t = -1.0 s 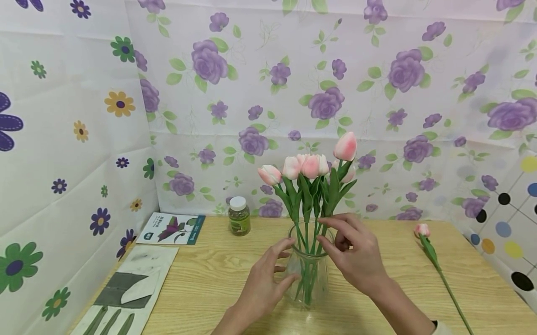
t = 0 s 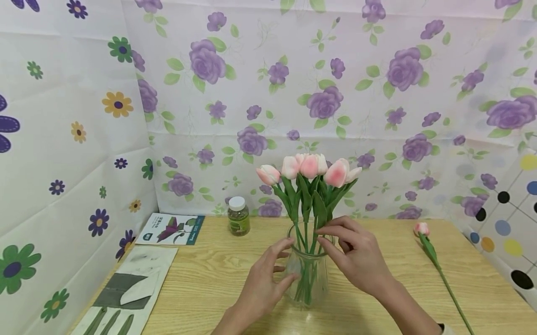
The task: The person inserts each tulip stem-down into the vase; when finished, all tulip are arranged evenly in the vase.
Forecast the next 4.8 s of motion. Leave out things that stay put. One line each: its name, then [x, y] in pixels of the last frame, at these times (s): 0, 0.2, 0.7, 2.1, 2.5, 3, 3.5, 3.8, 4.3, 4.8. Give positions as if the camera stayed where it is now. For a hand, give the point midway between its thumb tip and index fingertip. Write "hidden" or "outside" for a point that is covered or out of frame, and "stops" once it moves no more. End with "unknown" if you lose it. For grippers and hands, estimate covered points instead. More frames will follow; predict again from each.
pink tulip with green stem: [321, 221] [325, 223] [336, 226] stops
right hand: [314, 236] [322, 237] [360, 232] [411, 236] [426, 247] [432, 264] [428, 274] [427, 275] [423, 274] [417, 265]

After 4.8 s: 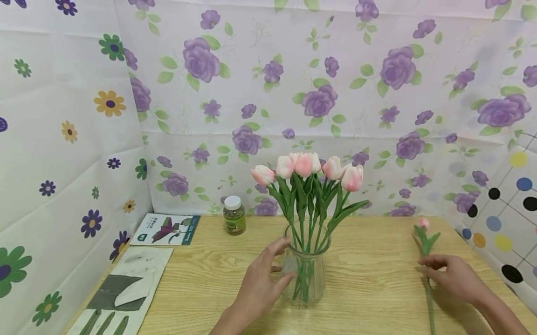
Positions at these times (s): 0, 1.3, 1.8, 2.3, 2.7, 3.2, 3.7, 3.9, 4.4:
pink tulip with green stem: [426, 267] [413, 242] [409, 233] [407, 226] [406, 225] [404, 221] [401, 213] [400, 210] [398, 202]
right hand: [411, 261] [403, 230] [401, 222] [400, 216] [399, 214] [398, 211] [395, 205] [393, 202] [384, 202]

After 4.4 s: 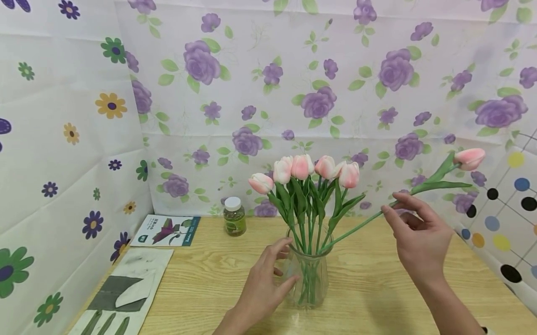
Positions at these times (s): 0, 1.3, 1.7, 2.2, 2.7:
pink tulip with green stem: [397, 202] [351, 204] [336, 209] [324, 215] hidden
right hand: [383, 202] [333, 222] [321, 226] [313, 233] unknown

